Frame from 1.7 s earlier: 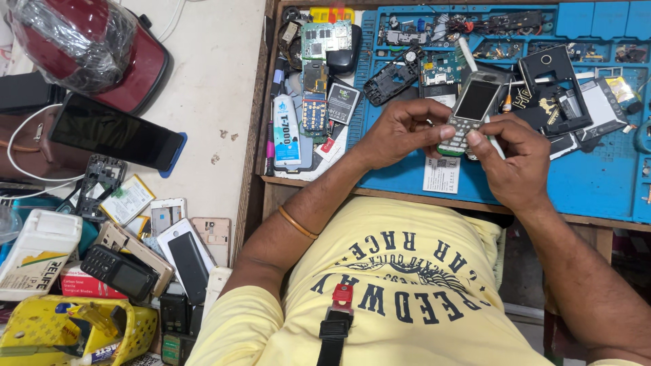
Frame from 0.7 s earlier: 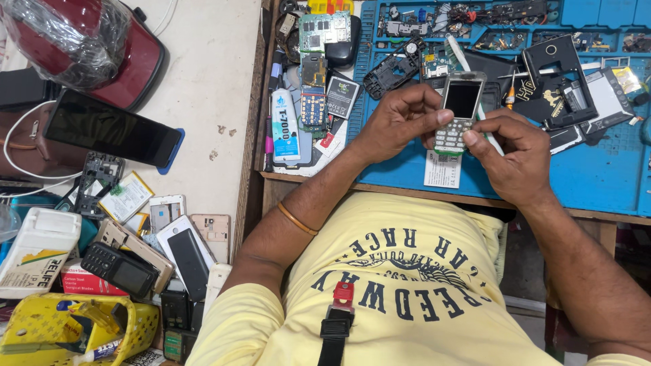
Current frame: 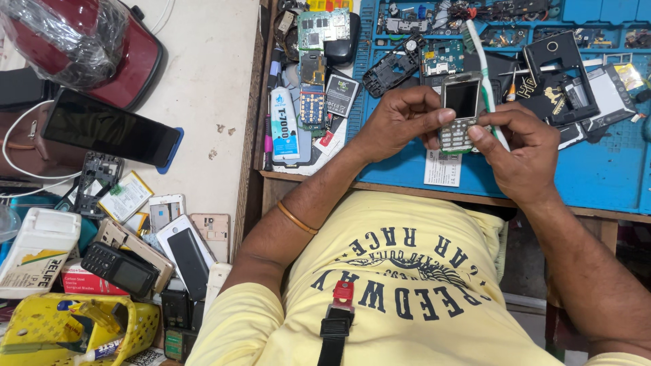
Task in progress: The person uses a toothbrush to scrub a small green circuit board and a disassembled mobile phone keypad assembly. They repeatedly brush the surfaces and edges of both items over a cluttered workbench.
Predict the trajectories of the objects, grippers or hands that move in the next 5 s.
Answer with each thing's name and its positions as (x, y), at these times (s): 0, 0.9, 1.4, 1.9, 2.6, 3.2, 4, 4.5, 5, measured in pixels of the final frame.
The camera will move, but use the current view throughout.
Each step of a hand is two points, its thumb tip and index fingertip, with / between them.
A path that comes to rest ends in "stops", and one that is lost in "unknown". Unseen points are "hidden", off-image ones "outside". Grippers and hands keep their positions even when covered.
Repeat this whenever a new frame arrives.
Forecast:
green phone circuit board with screen and keypad: (461, 114) (432, 67) (411, 57) (427, 65) (426, 72) (444, 92) (445, 95) (444, 94) (440, 90)
white and green toothbrush: (488, 94) (490, 86) (473, 114) (476, 120) (479, 113) (473, 122) (485, 114) (499, 104) (496, 108)
left hand: (443, 116)/(443, 120) (413, 71)/(423, 62) (395, 60)/(405, 50) (407, 67)/(418, 54) (408, 71)/(418, 63) (426, 88)/(435, 76) (430, 92)/(437, 88) (428, 91)/(436, 85) (425, 89)/(434, 83)
right hand: (472, 131)/(473, 130) (482, 123)/(475, 118) (484, 129)/(478, 106) (476, 126)/(479, 113) (492, 124)/(488, 113) (489, 127)/(495, 116) (500, 117)/(509, 109) (516, 105)/(522, 91) (512, 112)/(520, 103)

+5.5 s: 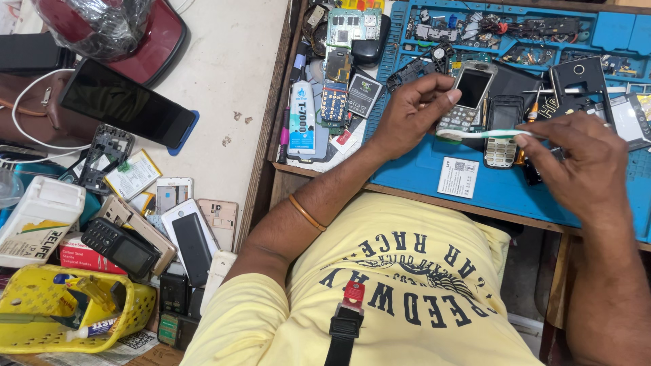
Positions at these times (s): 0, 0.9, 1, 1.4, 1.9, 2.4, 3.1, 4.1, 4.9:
green phone circuit board with screen and keypad: (467, 101) (470, 115) (474, 125) (473, 126) (472, 105) (470, 102) (465, 93) (442, 73) (446, 81)
white and green toothbrush: (508, 133) (531, 113) (545, 106) (541, 106) (528, 114) (505, 128) (517, 121) (526, 112) (521, 115)
left hand: (453, 98)/(458, 92) (460, 107)/(467, 107) (467, 118)/(473, 114) (467, 120)/(475, 114) (456, 101)/(465, 95) (456, 100)/(461, 98) (448, 92)/(450, 89) (432, 79)/(431, 63) (436, 80)/(439, 69)
right hand: (520, 141)/(530, 128) (551, 127)/(556, 117) (560, 126)/(564, 113) (559, 130)/(567, 116) (546, 126)/(552, 115) (520, 134)/(532, 126) (533, 128)/(540, 115) (539, 120)/(547, 112) (535, 124)/(543, 116)

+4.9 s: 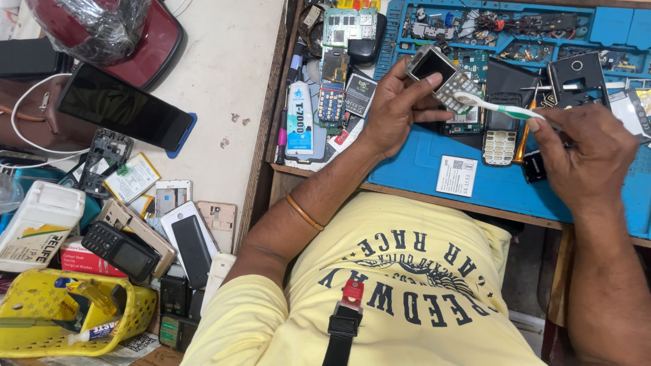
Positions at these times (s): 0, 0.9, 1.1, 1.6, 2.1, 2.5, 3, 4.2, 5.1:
green phone circuit board with screen and keypad: (444, 80) (446, 79) (445, 82) (471, 120) (473, 112) (467, 117) (482, 112) (463, 81) (483, 116)
white and green toothbrush: (519, 113) (504, 122) (564, 95) (534, 122) (506, 149) (496, 137) (505, 131) (501, 116) (508, 123)
left hand: (434, 79)/(436, 68) (435, 78)/(436, 71) (435, 78)/(436, 70) (454, 121)/(456, 112) (460, 118)/(474, 77) (459, 112)/(471, 80) (464, 120)/(471, 110) (446, 85)/(454, 77) (466, 124)/(469, 120)
right hand: (533, 122)/(541, 114) (519, 132)/(533, 127) (570, 113)/(576, 110) (504, 141)/(488, 149) (482, 150)/(485, 144) (483, 145)/(479, 143) (491, 140)/(490, 140) (498, 138)/(492, 134) (500, 136)/(497, 138)

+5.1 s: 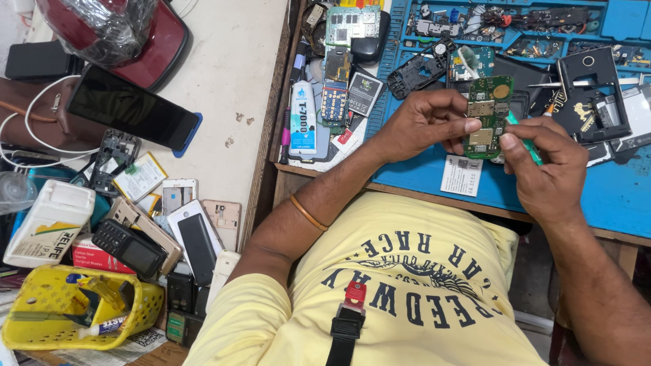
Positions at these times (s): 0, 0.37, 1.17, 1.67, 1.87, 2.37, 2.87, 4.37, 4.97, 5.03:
green phone circuit board with screen and keypad: (487, 117) (488, 117) (434, 82) (436, 71) (441, 73) (444, 74) (466, 92) (456, 84) stops
white and green toothbrush: (513, 123) (513, 125) (506, 110) (492, 123) (486, 128) (496, 119) (515, 107) (510, 122) (498, 129) (507, 127)
left hand: (469, 125)/(473, 121) (470, 126)/(473, 123) (427, 81)/(434, 68) (420, 63)/(433, 50) (419, 57)/(447, 53) (427, 59)/(449, 60) (442, 78)/(472, 62) (435, 74)/(462, 57) (444, 81)/(469, 66) (443, 81)/(468, 64)
right hand: (505, 137)/(502, 138) (503, 139)/(502, 141) (524, 139)/(528, 116) (503, 140)/(507, 130) (495, 143)/(500, 133) (506, 135)/(510, 112) (525, 124)/(527, 104) (514, 131)/(509, 120) (510, 137)/(502, 124) (516, 137)/(509, 123)

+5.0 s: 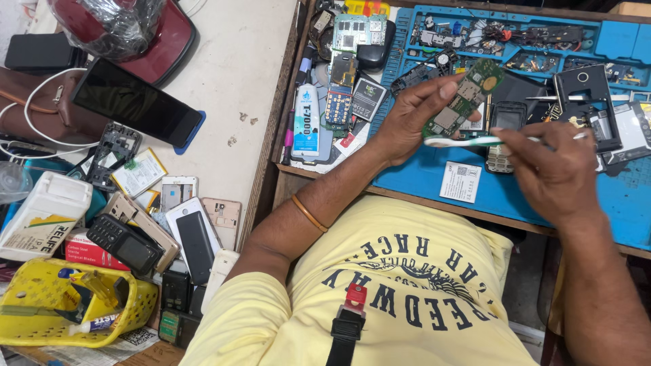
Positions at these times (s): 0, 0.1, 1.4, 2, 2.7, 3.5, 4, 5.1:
green phone circuit board with screen and keypad: (463, 100) (462, 98) (469, 106) (472, 112) (475, 130) (475, 123) (469, 106) (466, 104)
white and green toothbrush: (497, 140) (506, 139) (532, 122) (558, 112) (550, 118) (553, 112) (552, 117) (557, 110)
left hand: (449, 92)/(472, 79) (448, 91)/(471, 78) (455, 96)/(476, 85) (458, 96)/(483, 92) (466, 108)/(491, 105) (462, 101)/(490, 99) (455, 95)/(481, 91) (452, 92)/(481, 84)
right hand: (509, 149)/(501, 136) (514, 149)/(508, 135) (538, 134)/(533, 119) (561, 128)/(560, 113) (561, 126)/(560, 115) (565, 127)/(563, 112) (552, 122)/(558, 112) (558, 122)/(558, 108)

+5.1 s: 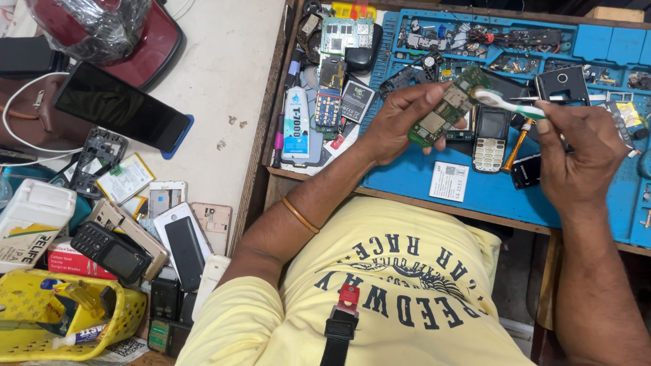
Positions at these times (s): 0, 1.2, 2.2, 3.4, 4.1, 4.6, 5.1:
green phone circuit board with screen and keypad: (449, 107) (456, 114) (454, 116) (456, 117) (450, 113) (461, 128) (465, 145)
white and green toothbrush: (535, 112) (535, 117) (490, 143) (519, 123) (550, 103) (489, 109) (497, 118)
left hand: (434, 96)/(463, 88) (442, 105)/(467, 94) (446, 108)/(466, 98) (445, 102)/(468, 91) (436, 95)/(457, 104) (465, 157)/(473, 114) (465, 150)/(474, 120)
right hand: (536, 123)/(535, 110) (536, 125)/(538, 110) (501, 153)/(498, 139) (526, 129)/(526, 118) (549, 123)/(559, 106) (500, 144)/(494, 143) (495, 146)/(499, 143)

